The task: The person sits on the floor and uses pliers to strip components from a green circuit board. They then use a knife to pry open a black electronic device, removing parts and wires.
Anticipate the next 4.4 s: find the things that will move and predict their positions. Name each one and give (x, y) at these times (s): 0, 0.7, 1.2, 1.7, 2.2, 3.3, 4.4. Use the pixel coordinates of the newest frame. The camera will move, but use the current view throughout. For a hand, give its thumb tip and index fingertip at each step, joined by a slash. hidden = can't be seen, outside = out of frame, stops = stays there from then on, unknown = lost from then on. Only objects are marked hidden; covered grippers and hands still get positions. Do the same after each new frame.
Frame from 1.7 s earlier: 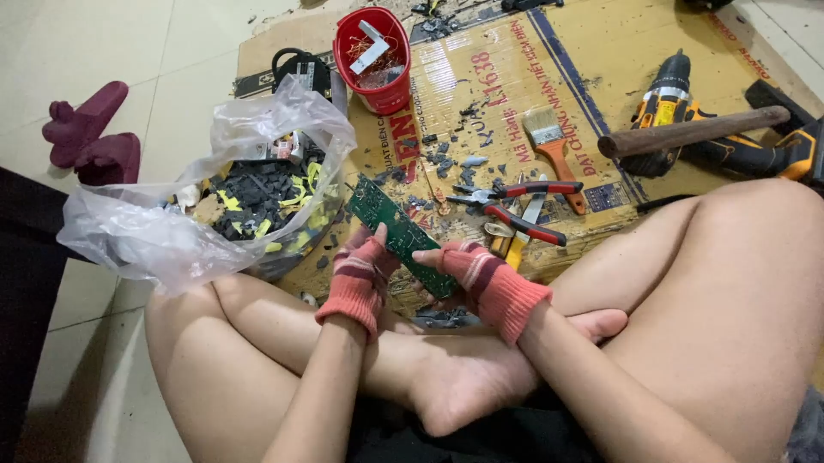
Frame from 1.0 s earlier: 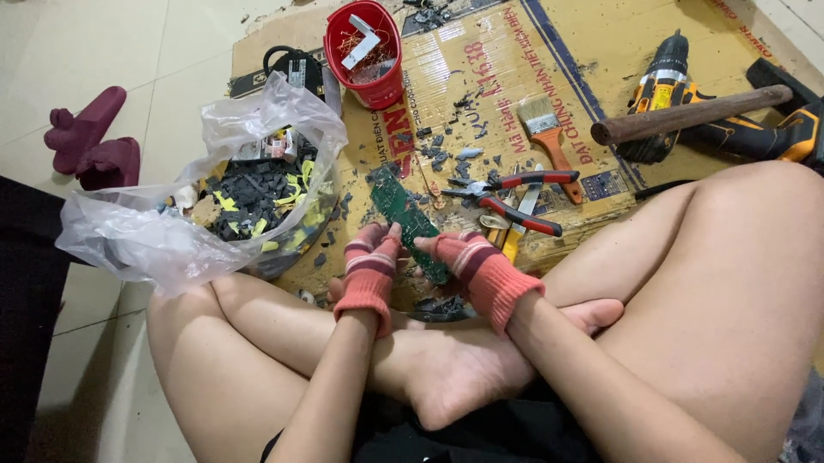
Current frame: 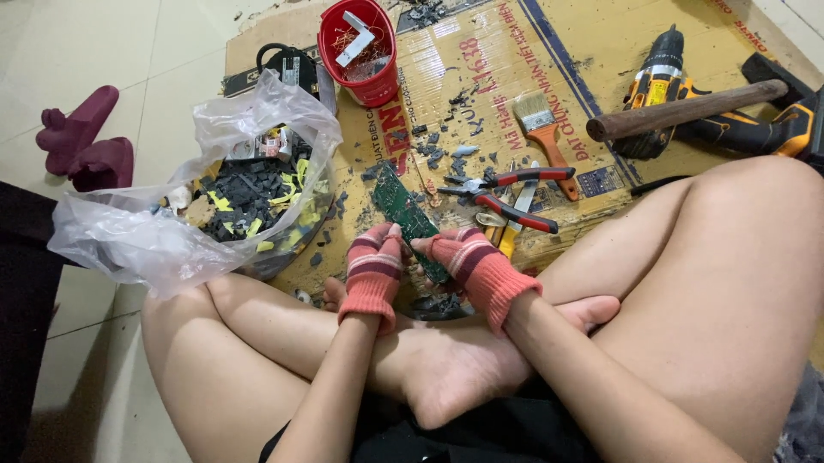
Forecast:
green circuit board: (411, 223) (405, 226) (409, 224) (422, 215) (389, 230) (394, 218) (363, 195)
red and black pliers: (493, 192) (493, 192) (493, 192) (493, 192) (493, 192) (488, 195) (450, 239)
left hand: (400, 229)/(405, 233) (394, 226)/(397, 235) (399, 227)/(403, 230) (324, 265)/(381, 222) (389, 215)/(403, 213) (429, 243)/(394, 235) (387, 233)/(364, 209)
right hand: (418, 240)/(424, 247) (429, 240)/(425, 249) (419, 241)/(428, 236) (429, 220)/(435, 228) (459, 223)/(458, 210) (499, 217)/(514, 212) (491, 252)/(443, 254)

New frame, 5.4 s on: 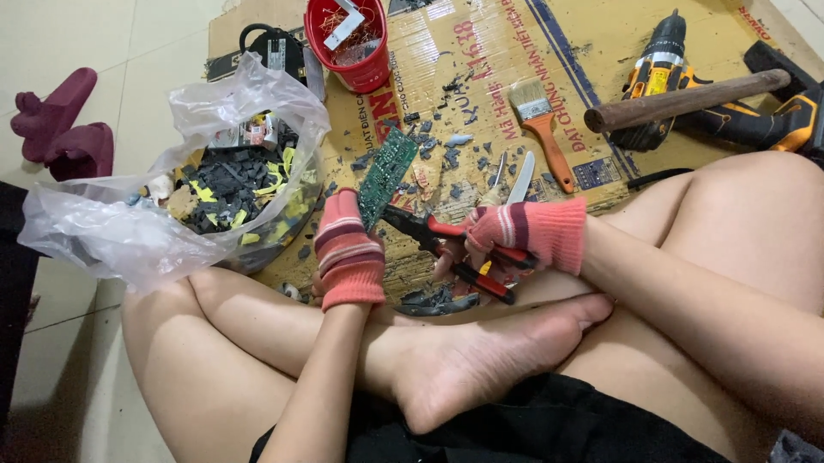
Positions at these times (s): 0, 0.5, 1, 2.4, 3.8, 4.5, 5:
green circuit board: (381, 183) (363, 159) (345, 137) (403, 261) (403, 261) (392, 240) (390, 235)
red and black pliers: (445, 242) (429, 226) (422, 204) (442, 191) (495, 196) (525, 168) (568, 132)
left hand: (376, 234)/(357, 198) (399, 229)/(381, 208) (419, 214)/(407, 207) (377, 157)/(398, 172) (345, 63)/(364, 65) (420, 236)/(366, 231) (416, 233)/(383, 231)
right hand: (469, 284)/(444, 260) (457, 266)/(439, 276) (447, 264)/(446, 256) (495, 251)/(459, 250) (529, 235)/(494, 218) (530, 204)/(500, 192) (541, 175)/(544, 169)

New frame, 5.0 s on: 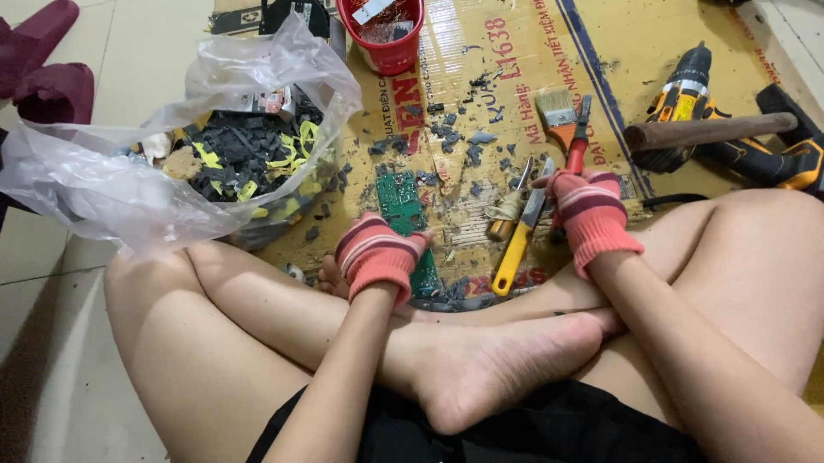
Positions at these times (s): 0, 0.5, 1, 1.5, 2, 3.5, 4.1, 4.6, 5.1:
green circuit board: (406, 226) (404, 224) (352, 215) (363, 217) (359, 224) (494, 241) (524, 200) (510, 203) (503, 205)
red and black pliers: (577, 152) (510, 184) (559, 240) stops
left hand: (418, 229)/(381, 222) (416, 223)/(398, 217) (378, 193)/(376, 185) (374, 204)/(374, 201) (368, 207)/(378, 190) (461, 189)/(500, 195) (436, 223)/(437, 224) (421, 209)/(427, 211) (413, 219)/(423, 227)
right hand: (547, 189)/(547, 183) (515, 210)/(523, 196) (536, 166)/(541, 166) (583, 143)/(539, 159) (598, 135)/(558, 135) (567, 137)/(562, 132) (643, 178)/(630, 175) (642, 188)/(628, 189) (646, 181)/(628, 168)

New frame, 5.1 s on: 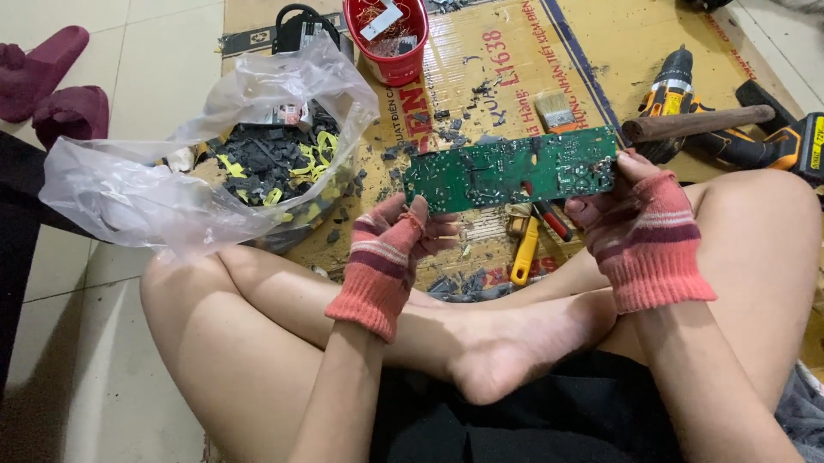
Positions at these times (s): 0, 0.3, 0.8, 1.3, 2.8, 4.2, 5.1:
green circuit board: (511, 171) (507, 193) (477, 215) (424, 198) (441, 226) (441, 221) (440, 219)
small wooden-handled screwdriver: (518, 217) (518, 217) (518, 217) (518, 217) (501, 209) (478, 244) (475, 243)
left hand: (421, 202)/(430, 210) (429, 203)/(431, 214) (419, 230)/(369, 204) (411, 215)/(407, 209) (469, 258)/(423, 180) (462, 255)/(427, 179) (462, 251)/(427, 179)
right hand: (624, 156)/(608, 147) (604, 181)/(596, 185) (566, 198)/(556, 192) (550, 185)/(551, 179) (508, 228)/(526, 215) (481, 259)/(481, 252) (481, 257)/(481, 257)

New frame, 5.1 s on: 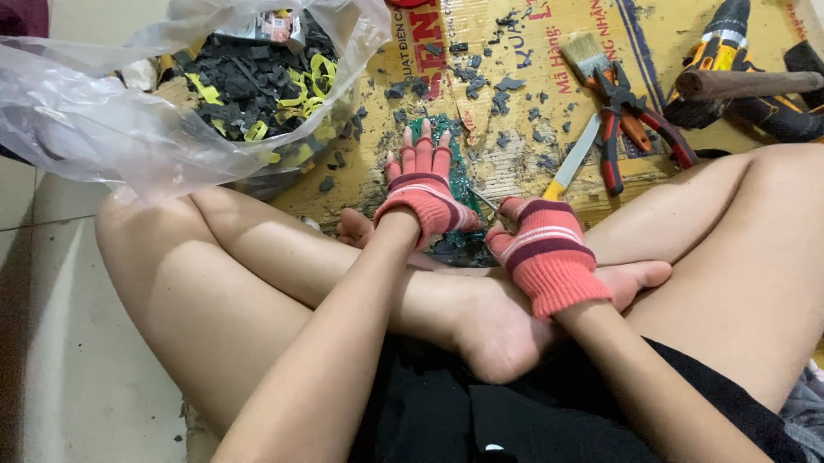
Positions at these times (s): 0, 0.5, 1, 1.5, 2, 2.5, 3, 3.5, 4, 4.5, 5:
green circuit board: (456, 183) (460, 178) (461, 181) (462, 183) (463, 182) (456, 185) (446, 170) (450, 169) (428, 176) (492, 160) (522, 147)
small wooden-handled screwdriver: (500, 213) (494, 211) (493, 213) (495, 213) (496, 209) (537, 171) (507, 152) (530, 149) stops
left hand: (478, 220)/(443, 135) (484, 219)/(443, 133) (485, 218)/(445, 135) (485, 218)/(447, 134) (487, 219)/(447, 137) (481, 201)/(442, 131) (415, 143)/(413, 141) (410, 131)/(411, 144) (414, 122)/(350, 129) (511, 133)/(457, 139) (541, 119)/(481, 134)
right hand: (502, 229)/(500, 228) (495, 218)/(504, 205) (485, 223)/(495, 207) (493, 219)/(503, 204) (500, 216)/(508, 201) (529, 186)/(545, 161) (438, 235)/(482, 163) (455, 229)/(506, 165) (448, 218)/(447, 189) (506, 191)/(502, 192) (541, 213)/(524, 201)

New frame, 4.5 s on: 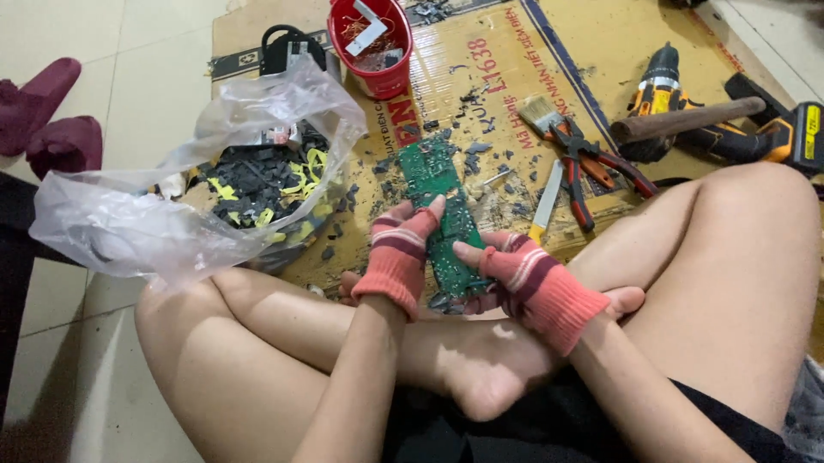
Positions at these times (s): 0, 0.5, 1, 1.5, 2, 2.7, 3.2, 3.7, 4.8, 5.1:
green circuit board: (444, 219) (472, 204) (595, 161) outside outside outside outside outside (796, 297) (823, 295)
left hand: (454, 195)/(420, 202) (479, 181)/(442, 195) (430, 158)/(448, 179) (624, 234)/(628, 227) outside outside outside outside (815, 268)/(781, 265) outside/(811, 252)
right hand: (450, 247)/(457, 245) (493, 260)/(482, 250) (610, 227)/(600, 215) outside outside outside outside outside unknown

